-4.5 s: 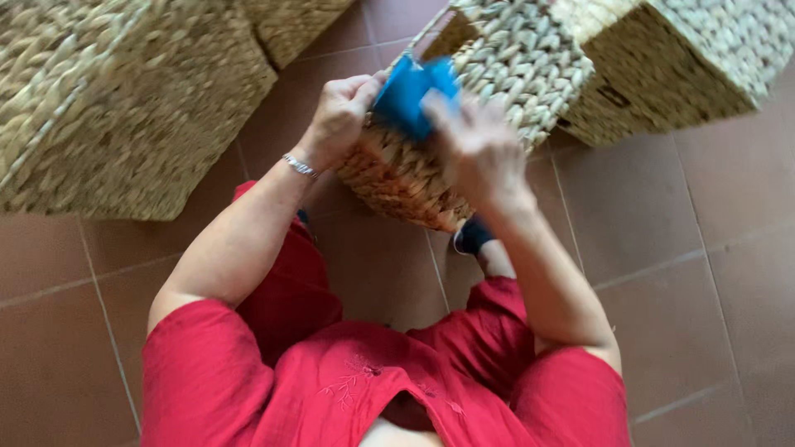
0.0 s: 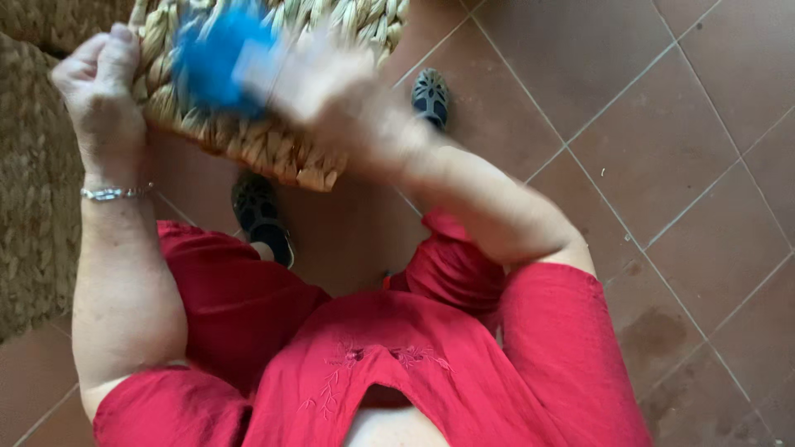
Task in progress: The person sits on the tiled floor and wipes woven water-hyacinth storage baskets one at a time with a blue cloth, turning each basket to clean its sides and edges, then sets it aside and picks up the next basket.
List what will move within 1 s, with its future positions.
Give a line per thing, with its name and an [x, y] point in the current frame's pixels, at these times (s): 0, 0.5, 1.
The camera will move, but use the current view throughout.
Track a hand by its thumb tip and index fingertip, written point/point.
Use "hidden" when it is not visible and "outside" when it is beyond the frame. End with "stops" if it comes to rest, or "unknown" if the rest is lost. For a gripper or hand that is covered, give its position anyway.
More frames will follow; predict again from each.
woven water-hyacinth basket: [267, 75] [280, 42] [294, 7]
blue cloth: [224, 60] [247, 42] outside
right hand: [324, 90]/[280, 64] [321, 78]/[272, 43] outside

